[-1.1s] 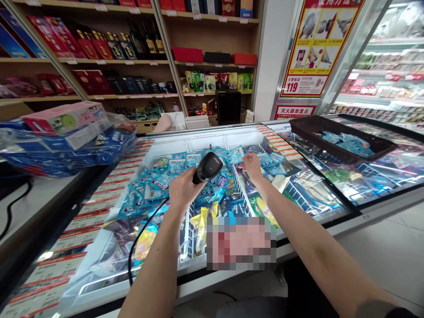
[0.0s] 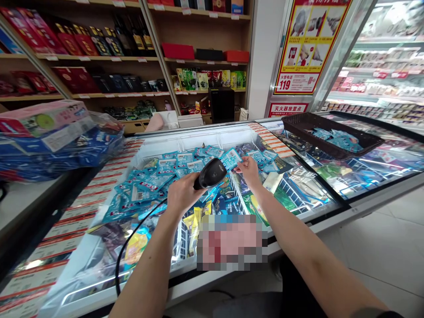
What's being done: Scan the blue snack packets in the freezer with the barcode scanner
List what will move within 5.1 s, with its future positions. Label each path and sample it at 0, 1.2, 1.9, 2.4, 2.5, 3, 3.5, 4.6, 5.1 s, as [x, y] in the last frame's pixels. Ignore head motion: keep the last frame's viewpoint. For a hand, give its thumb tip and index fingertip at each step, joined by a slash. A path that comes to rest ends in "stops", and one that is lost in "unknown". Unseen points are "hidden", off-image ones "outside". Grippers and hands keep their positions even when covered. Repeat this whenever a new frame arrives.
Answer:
black barcode scanner: [211, 174] [209, 173] [208, 173] [209, 173] [208, 173] [199, 169] [189, 165] [193, 166] [204, 171]
blue snack packet: [230, 159] [235, 162] [267, 159] [267, 157] [269, 156] hidden hidden hidden hidden
left hand: [206, 186]/[202, 179] [205, 185]/[200, 178] [204, 184]/[200, 179] [203, 185]/[201, 179] [203, 185]/[200, 179] [195, 181]/[189, 175] [188, 177]/[181, 174] [191, 179]/[185, 173] [198, 183]/[195, 177]
right hand: [239, 162]/[241, 159] [245, 160]/[247, 156] [268, 158]/[270, 159] [253, 163]/[261, 155] [254, 162]/[263, 154] [248, 161]/[254, 150] [234, 168]/[233, 163] [237, 157]/[237, 159] [245, 157]/[245, 157]

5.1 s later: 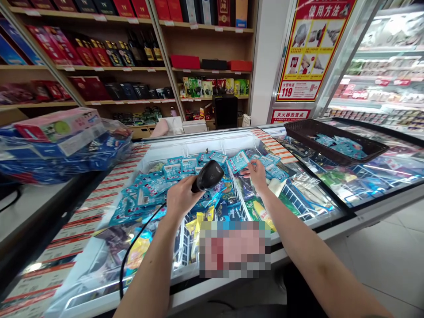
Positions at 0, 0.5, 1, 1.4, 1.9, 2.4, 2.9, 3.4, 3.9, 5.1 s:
black barcode scanner: [209, 176] [213, 178] [215, 179] [215, 178] [211, 176] [205, 175] [195, 170] [192, 170] [192, 170] [201, 173]
blue snack packet: [238, 162] [235, 165] [234, 165] [234, 165] [256, 160] [256, 159] [252, 161] hidden hidden hidden
blue snack packet: hidden hidden hidden hidden hidden hidden hidden [217, 160] [226, 165] [235, 163]
left hand: [203, 188]/[200, 182] [207, 190]/[204, 183] [209, 191]/[206, 183] [208, 190]/[206, 184] [205, 188]/[202, 182] [201, 187]/[196, 180] [193, 182]/[187, 178] [189, 183]/[185, 179] [190, 183]/[185, 180] [199, 185]/[193, 179]
right hand: [249, 163]/[249, 163] [247, 164]/[247, 164] [246, 164]/[246, 165] [246, 165]/[246, 165] [264, 160]/[265, 158] [250, 168]/[254, 160] [246, 170]/[247, 162] [226, 170]/[223, 161] [231, 169]/[234, 169] [243, 162]/[246, 158]

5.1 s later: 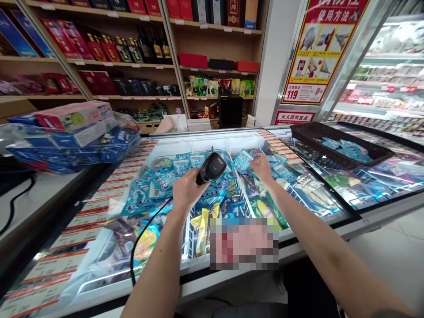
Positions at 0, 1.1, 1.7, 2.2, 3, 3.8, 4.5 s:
black barcode scanner: [211, 168] [226, 175] [227, 176] [228, 179] [220, 172] [211, 167] [199, 163]
blue snack packet: [243, 161] [247, 166] [249, 165] [264, 165] [265, 165] hidden hidden
left hand: [209, 180]/[203, 174] [220, 187]/[217, 181] [220, 187]/[217, 181] [222, 188]/[220, 179] [214, 184]/[211, 176] [209, 179]/[203, 173] [200, 175]/[192, 172]
right hand: [251, 160]/[253, 156] [256, 167]/[257, 163] [257, 167]/[259, 162] [269, 164]/[273, 159] [260, 171]/[257, 169] [231, 175]/[234, 168] [226, 178]/[224, 177]

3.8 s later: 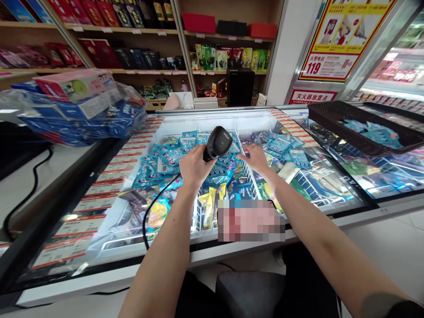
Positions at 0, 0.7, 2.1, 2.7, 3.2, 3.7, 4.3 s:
black barcode scanner: [217, 143] [205, 138] [230, 149] [231, 151] stops
blue snack packet: hidden [229, 154] [253, 145] [253, 144] [252, 144] [252, 144] [263, 142]
left hand: [215, 156]/[209, 149] [206, 151]/[197, 148] [225, 161]/[221, 152] [226, 162]/[222, 155] stops
right hand: [238, 154]/[242, 147] [233, 156]/[231, 156] [258, 149]/[260, 146] [258, 149]/[259, 145] [258, 148]/[258, 146] [258, 149]/[258, 145] [268, 145]/[275, 136]

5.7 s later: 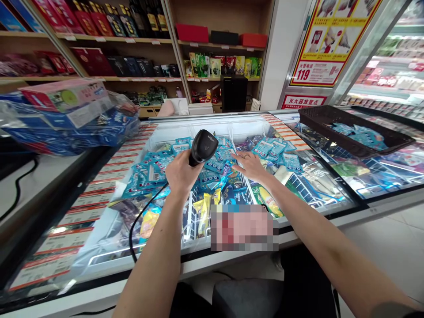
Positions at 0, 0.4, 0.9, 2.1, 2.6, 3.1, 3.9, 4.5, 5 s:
black barcode scanner: [203, 148] [207, 149] [216, 153] [221, 156] [221, 157] [220, 157] [227, 160] [218, 154] [209, 150]
blue snack packet: [227, 156] [231, 158] [240, 150] [241, 150] [241, 149] [241, 149] [242, 148] [253, 149] [255, 154]
left hand: [203, 160]/[195, 158] [207, 162]/[200, 157] [213, 165]/[207, 158] [216, 168]/[213, 160] [215, 168]/[213, 160] [214, 168]/[213, 160] [222, 172]/[218, 166] [214, 167]/[209, 159] [208, 164]/[202, 158]
right hand: [234, 166]/[232, 156] [238, 158]/[242, 154] [244, 155]/[246, 152] [247, 153]/[246, 150] [247, 153]/[246, 150] [246, 152]/[244, 150] [247, 154]/[247, 153] [263, 150]/[262, 147] [247, 158]/[246, 156]

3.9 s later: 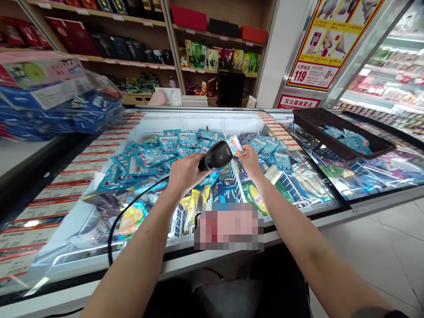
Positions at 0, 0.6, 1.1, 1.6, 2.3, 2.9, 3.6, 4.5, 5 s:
black barcode scanner: [217, 156] [207, 150] [198, 145] [195, 140] [191, 144] [189, 143] [194, 146] [210, 155] [211, 155]
blue snack packet: [233, 145] [245, 147] [247, 152] [253, 147] hidden hidden hidden hidden hidden
blue snack packet: hidden hidden hidden hidden [211, 159] [218, 156] [236, 154] [236, 151] [235, 150]
left hand: [210, 169]/[206, 162] [202, 163]/[197, 155] [196, 159]/[189, 153] [194, 154]/[186, 149] [188, 158]/[182, 151] [187, 159]/[180, 151] [190, 160]/[185, 153] [203, 168]/[202, 159] [203, 169]/[202, 161]
right hand: [238, 152]/[238, 150] [254, 149]/[254, 145] [237, 156]/[237, 154] [245, 152]/[243, 149] [222, 157]/[226, 153] [225, 158]/[230, 156] [245, 151]/[247, 149] [245, 148]/[247, 146] [244, 147]/[246, 147]

